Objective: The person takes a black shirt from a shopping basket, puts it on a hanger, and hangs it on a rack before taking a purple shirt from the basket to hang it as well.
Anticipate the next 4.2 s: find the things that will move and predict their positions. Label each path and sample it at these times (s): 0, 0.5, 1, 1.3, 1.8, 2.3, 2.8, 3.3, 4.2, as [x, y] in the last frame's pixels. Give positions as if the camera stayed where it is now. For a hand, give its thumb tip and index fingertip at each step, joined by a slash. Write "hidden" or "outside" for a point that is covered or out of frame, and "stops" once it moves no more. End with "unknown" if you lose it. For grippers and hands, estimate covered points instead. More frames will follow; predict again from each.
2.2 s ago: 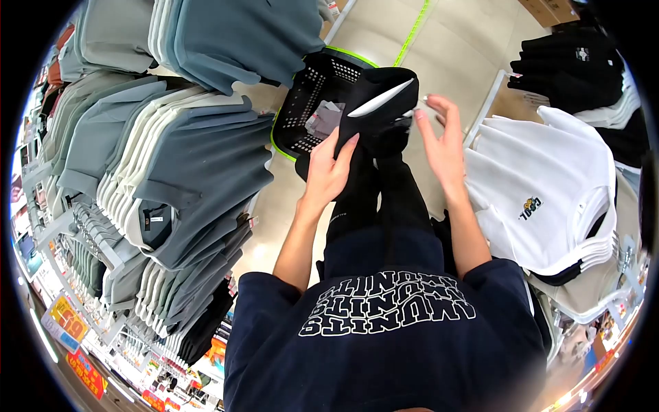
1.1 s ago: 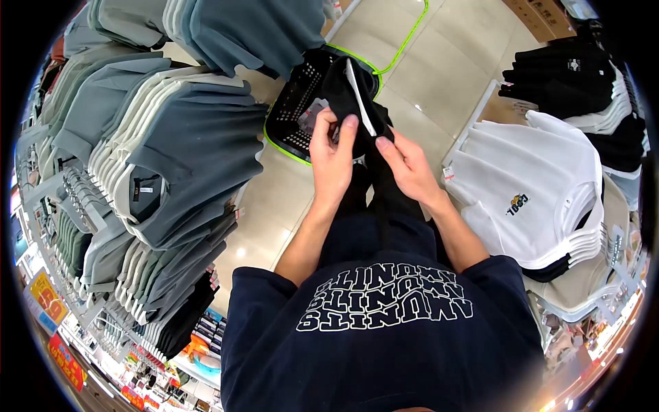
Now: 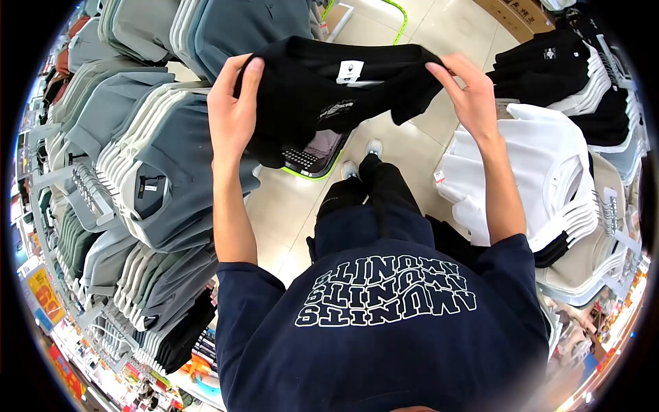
black T-shirt: [340, 93] [354, 78] [422, 56] [477, 28] [550, 30] [575, 43] [586, 62] [589, 87] [596, 93]
left hand: [260, 64]/[260, 63] [268, 42]/[270, 41] outside outside outside [561, 9]/[559, 10] [586, 49]/[581, 45] [600, 82]/[597, 82] [600, 88]/[597, 89]
right hand: [434, 69]/[437, 64] [449, 50]/[450, 54] [516, 60]/[516, 52] [538, 59]/[541, 67] [579, 71]/[582, 86] [600, 91]/[589, 88] [598, 98]/[587, 95] [589, 118]/[581, 112] [581, 142]/[574, 142]

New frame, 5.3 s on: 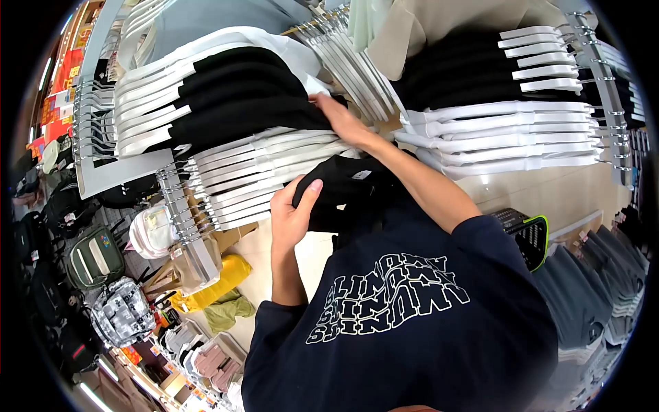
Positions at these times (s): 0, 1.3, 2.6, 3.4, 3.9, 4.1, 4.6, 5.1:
black T-shirt: [345, 188] [339, 212] [280, 297] [273, 306] [278, 314] [276, 318] [271, 311] [245, 311]
white clothes hanger: hidden [414, 96] [401, 271] [364, 287] [308, 300] [290, 305] [261, 318] [213, 302]
left hand: [318, 181]/[319, 184] [314, 218]/[318, 211] [278, 292]/[280, 282] [276, 306]/[276, 294] [280, 312]/[278, 302] [276, 313]/[277, 303] [248, 318]/[252, 304] [196, 303]/[207, 288]
right hand: [321, 95]/[308, 103] [437, 201]/[439, 207] [431, 295]/[424, 287] [373, 296]/[380, 290] [304, 305]/[312, 298] [282, 304]/[302, 296] [291, 294]/[297, 283] [320, 302]/[314, 308]

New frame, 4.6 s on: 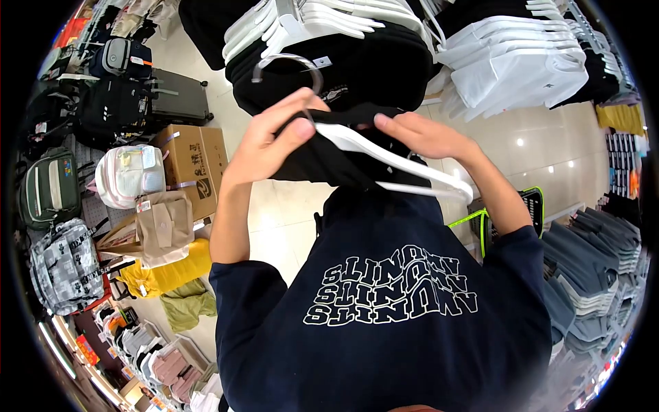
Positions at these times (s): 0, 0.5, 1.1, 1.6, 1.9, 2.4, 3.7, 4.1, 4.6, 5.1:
black T-shirt: [335, 154] [292, 152] [316, 137] [322, 146] [332, 142] [346, 119] [351, 152] [355, 146] [354, 113] [333, 108]
white clothes hanger: [335, 136] [233, 128] [295, 116] [314, 111] [331, 83] [358, 66] [374, 118] [355, 109] [343, 47] [322, 55]
left hand: [314, 125]/[320, 114] [194, 132]/[218, 128] [270, 125]/[262, 113] [278, 122]/[278, 112] [251, 139]/[257, 129] [300, 113]/[290, 108] [314, 149]/[308, 140] [305, 142]/[300, 132] [281, 100]/[272, 93] [253, 108]/[246, 106]
right hand: [377, 120]/[368, 132] [421, 129]/[420, 127] [350, 127]/[353, 118] [362, 116]/[364, 106] [393, 90]/[392, 80] [365, 113]/[373, 105] [374, 131]/[381, 124] [402, 116]/[405, 99] [404, 67]/[408, 61] [410, 70]/[412, 59]

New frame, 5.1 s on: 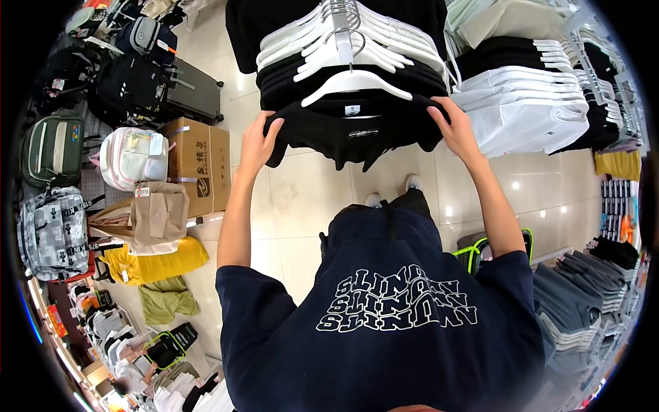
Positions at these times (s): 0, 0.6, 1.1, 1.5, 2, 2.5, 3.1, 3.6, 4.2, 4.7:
white clothes hanger: [353, 81] [351, 62] hidden hidden hidden hidden hidden hidden hidden hidden
light purple shirt: hidden hidden [489, 248] [489, 248] [489, 248] [489, 248] [489, 248] [501, 248] [566, 262] [599, 219]
left hand: [282, 118]/[274, 114] [264, 118]/[251, 115] [417, 206]/[411, 204] [490, 193]/[482, 186] [558, 224]/[553, 213] [562, 231]/[561, 222] [535, 226]/[535, 223] [537, 227]/[537, 225] [580, 229]/[577, 224] [600, 220]/[595, 233]
right hand: [431, 109]/[433, 99] [455, 110]/[461, 101] [474, 207]/[470, 203] [506, 244]/[502, 241] [535, 269]/[532, 264] [542, 254]/[541, 250] [487, 242]/[483, 244] [499, 245]/[496, 243] [565, 269]/[562, 268] [594, 229]/[593, 232]

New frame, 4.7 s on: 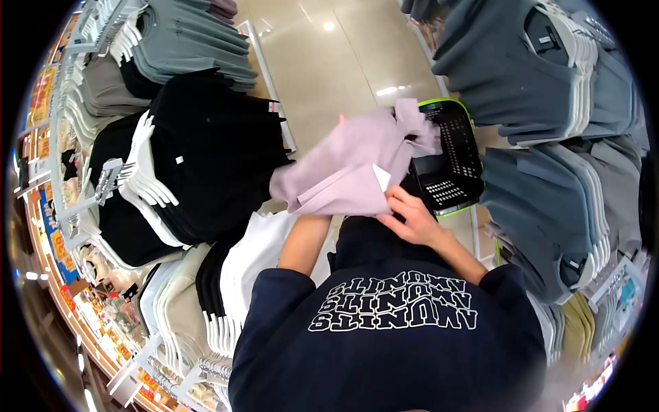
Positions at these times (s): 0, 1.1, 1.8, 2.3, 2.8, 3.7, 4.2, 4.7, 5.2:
light purple shirt: [352, 163] [378, 187] [364, 169] [400, 186] [455, 238] [488, 343] [498, 364] [498, 363] [506, 349]
left hand: [349, 126]/[381, 126] [352, 169]/[358, 176] [320, 207]/[334, 207] [367, 167]/[377, 157] [400, 195]/[407, 180] [499, 316]/[508, 316] [514, 367]/[509, 356] [498, 382]/[500, 373] [502, 339]/[510, 323]
right hand: [381, 218]/[386, 208] [395, 236]/[398, 227] [394, 128]/[374, 122] [419, 206]/[422, 185] [494, 269]/[499, 258] [502, 369]/[507, 360] [520, 353]/[528, 354] [496, 365]/[506, 359] [520, 372]/[520, 364]

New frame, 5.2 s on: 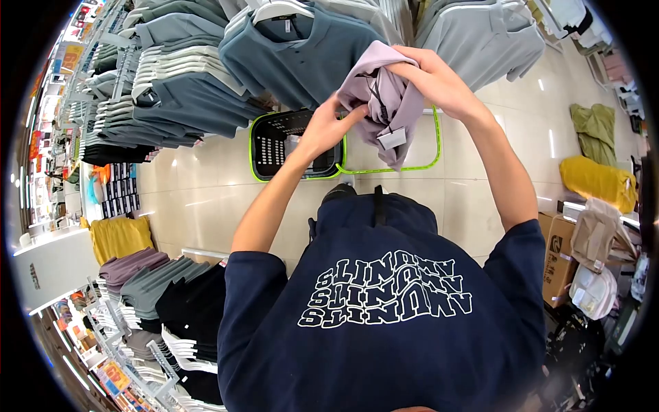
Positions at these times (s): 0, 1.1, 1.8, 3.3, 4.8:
light purple shirt: [383, 101] [342, 116] [359, 145] [399, 62] [406, 56]
left hand: [365, 112]/[356, 100] [316, 68]/[337, 74] [328, 93]/[343, 95] [369, 52]/[368, 55] [386, 58]/[383, 56]
right hand: [391, 64]/[381, 69] [415, 85]/[415, 79] [422, 182]/[408, 186] [429, 40]/[417, 39] [363, 29]/[369, 24]

